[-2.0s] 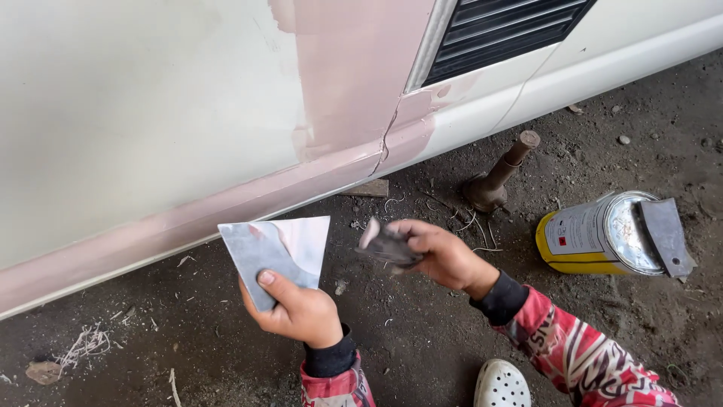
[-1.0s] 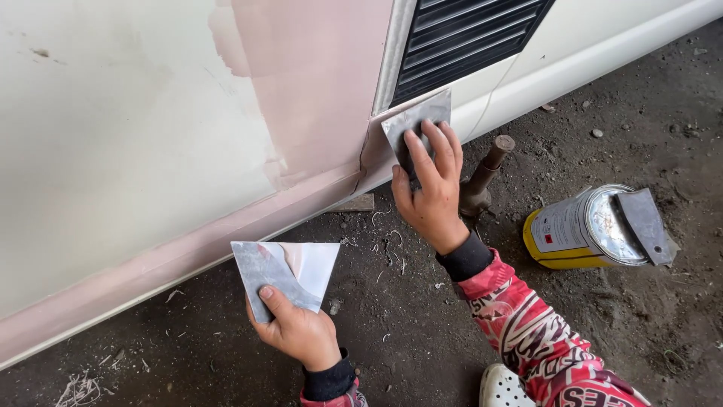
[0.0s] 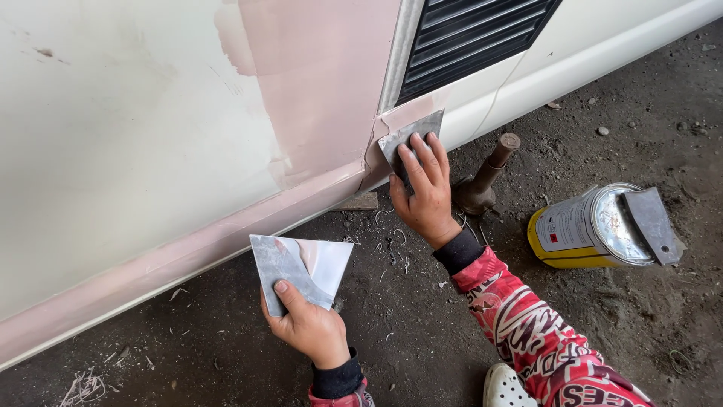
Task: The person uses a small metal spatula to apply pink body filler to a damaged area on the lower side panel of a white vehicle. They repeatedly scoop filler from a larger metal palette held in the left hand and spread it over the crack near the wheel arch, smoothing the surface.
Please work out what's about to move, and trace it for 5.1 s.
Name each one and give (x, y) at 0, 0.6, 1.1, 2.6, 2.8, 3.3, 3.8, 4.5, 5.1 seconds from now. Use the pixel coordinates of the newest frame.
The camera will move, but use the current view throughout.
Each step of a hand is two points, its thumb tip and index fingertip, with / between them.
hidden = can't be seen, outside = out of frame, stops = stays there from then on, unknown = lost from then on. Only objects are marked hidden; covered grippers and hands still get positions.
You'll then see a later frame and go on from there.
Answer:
small metal spatula: (412, 144) (410, 155) (406, 173) (452, 126) (458, 120) (415, 179) (410, 262) (408, 245) (410, 262)
larger metal palette with pink filler: (298, 270) (303, 270) (306, 268) (348, 269) (346, 274) (342, 275) (368, 264) (377, 257) (365, 261)
left hand: (277, 282)/(270, 267) (283, 282)/(273, 266) (286, 282)/(276, 268) (321, 269)/(322, 252) (322, 271)/(323, 256) (319, 273)/(321, 260) (346, 263)/(350, 249) (376, 268)/(368, 248) (353, 260)/(355, 244)
right hand: (398, 175)/(402, 147) (400, 188)/(402, 159) (396, 200)/(399, 174) (442, 168)/(446, 129) (444, 156)/(452, 117) (411, 206)/(409, 177) (426, 284)/(398, 257) (423, 290)/(391, 271) (437, 296)/(407, 277)

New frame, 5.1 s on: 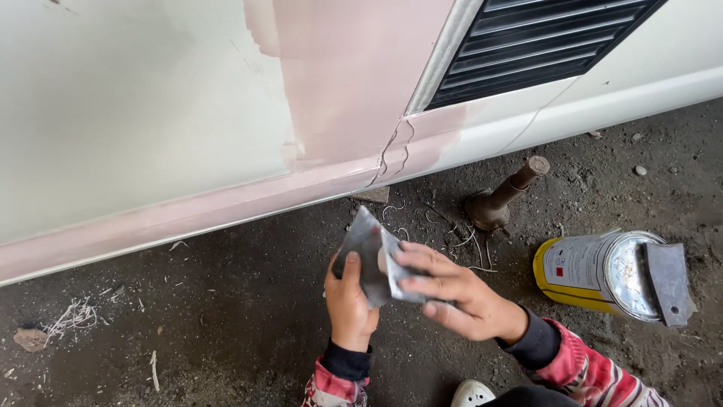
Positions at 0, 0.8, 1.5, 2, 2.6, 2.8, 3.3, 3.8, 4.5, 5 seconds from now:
small metal spatula: (409, 271) (419, 282) (464, 217) (420, 206) (404, 177) (404, 175) (422, 171) (472, 160) (407, 262) (419, 195)
larger metal palette with pink filler: (365, 258) (357, 252) (337, 254) (352, 268) (359, 274) (362, 276) (364, 278) (364, 275) (371, 257) (349, 264)
left hand: (353, 254)/(358, 238) (343, 246)/(346, 234) (312, 246)/(319, 230) (329, 258)/(336, 246) (336, 263)/(343, 252) (339, 265)/(346, 253) (341, 266)/(349, 256) (340, 262)/(348, 251) (366, 265)/(366, 243) (330, 267)/(331, 248)
right hand: (429, 311)/(402, 286) (447, 307)/(411, 292) (504, 222)/(466, 196) (428, 237)/(415, 214) (417, 197)/(397, 187) (414, 194)/(396, 184) (433, 189)/(415, 181) (477, 179)/(468, 168) (424, 290)/(400, 271) (425, 217)/(409, 204)

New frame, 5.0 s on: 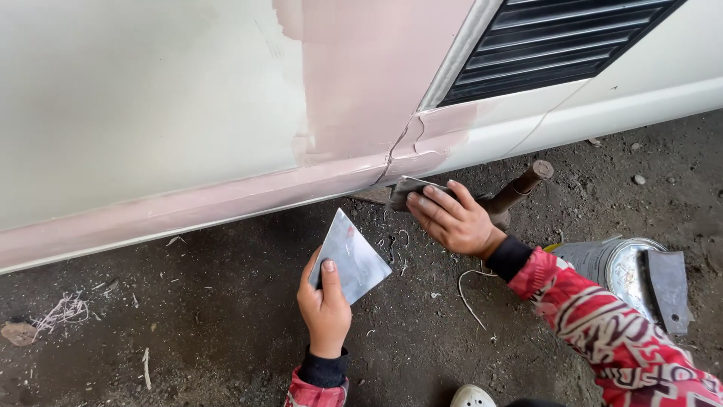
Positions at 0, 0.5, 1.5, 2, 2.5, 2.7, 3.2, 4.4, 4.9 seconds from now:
small metal spatula: (418, 194) (403, 180) (481, 167) (422, 270) (413, 180) (408, 181) (415, 178) (486, 173) (412, 272)
larger metal palette with pink filler: (347, 260) (344, 262) (353, 259) (368, 265) (355, 265) (355, 265) (356, 266) (360, 266) (369, 272)
left hand: (328, 262)/(329, 244) (325, 264)/(327, 246) (334, 257)/(337, 242) (342, 253)/(354, 236) (327, 256)/(337, 241) (327, 256)/(335, 242) (329, 257)/(337, 245) (335, 254)/(344, 242) (341, 261)/(351, 246)
right hand: (424, 216)/(408, 202) (411, 199)/(399, 188) (477, 194)/(480, 173) (441, 299)/(411, 271) (416, 205)/(402, 193) (414, 205)/(398, 192) (417, 197)/(402, 186) (477, 203)/(471, 182) (429, 302)/(400, 276)

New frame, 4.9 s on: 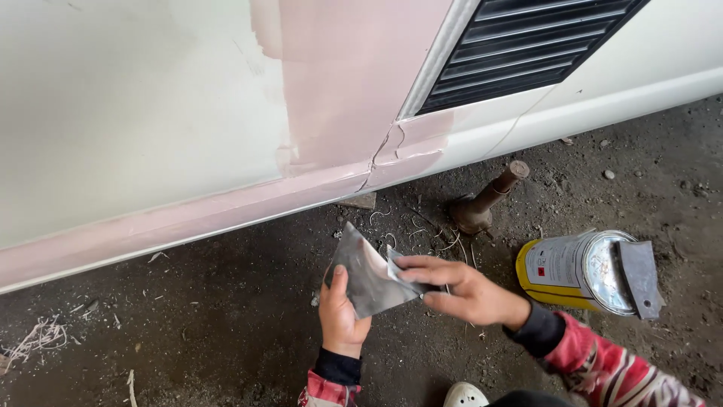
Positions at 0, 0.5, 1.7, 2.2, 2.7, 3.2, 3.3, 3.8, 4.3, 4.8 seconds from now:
small metal spatula: (411, 271) (415, 216) (433, 137) (426, 145) (421, 153) (417, 159) (416, 160) (413, 165) (410, 171) (410, 178)
larger metal palette with pink filler: (367, 275) (332, 265) stops
left hand: (340, 266)/(348, 250) (302, 255)/(315, 232) (303, 258)/(315, 242) stops
right hand: (429, 300)/(400, 277) (406, 231)/(420, 209) (409, 172)/(415, 146) (400, 178)/(406, 153) (397, 184)/(403, 162) (395, 190)/(400, 167) (394, 191)/(399, 168) (393, 196)/(395, 173) (392, 200)/(394, 178) (392, 205)/(393, 184)

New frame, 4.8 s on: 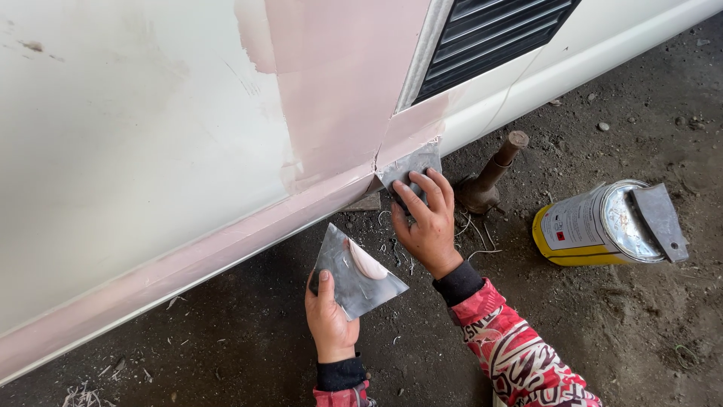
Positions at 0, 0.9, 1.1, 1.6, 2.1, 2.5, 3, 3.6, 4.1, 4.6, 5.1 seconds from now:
small metal spatula: (411, 174) (403, 192) (397, 198) (405, 266) (471, 139) (461, 115) (443, 139) (423, 173) (393, 264) (412, 220) (405, 260)
right hand: (399, 204)/(397, 183) (391, 216)/(390, 197) (387, 222)/(385, 202) (415, 282)/(388, 264) (461, 176)/(471, 139) (447, 156)/(454, 117) (434, 174)/(436, 142) (413, 201)/(417, 173) (414, 279)/(384, 262) (442, 238)/(412, 209) (426, 276)/(393, 256)

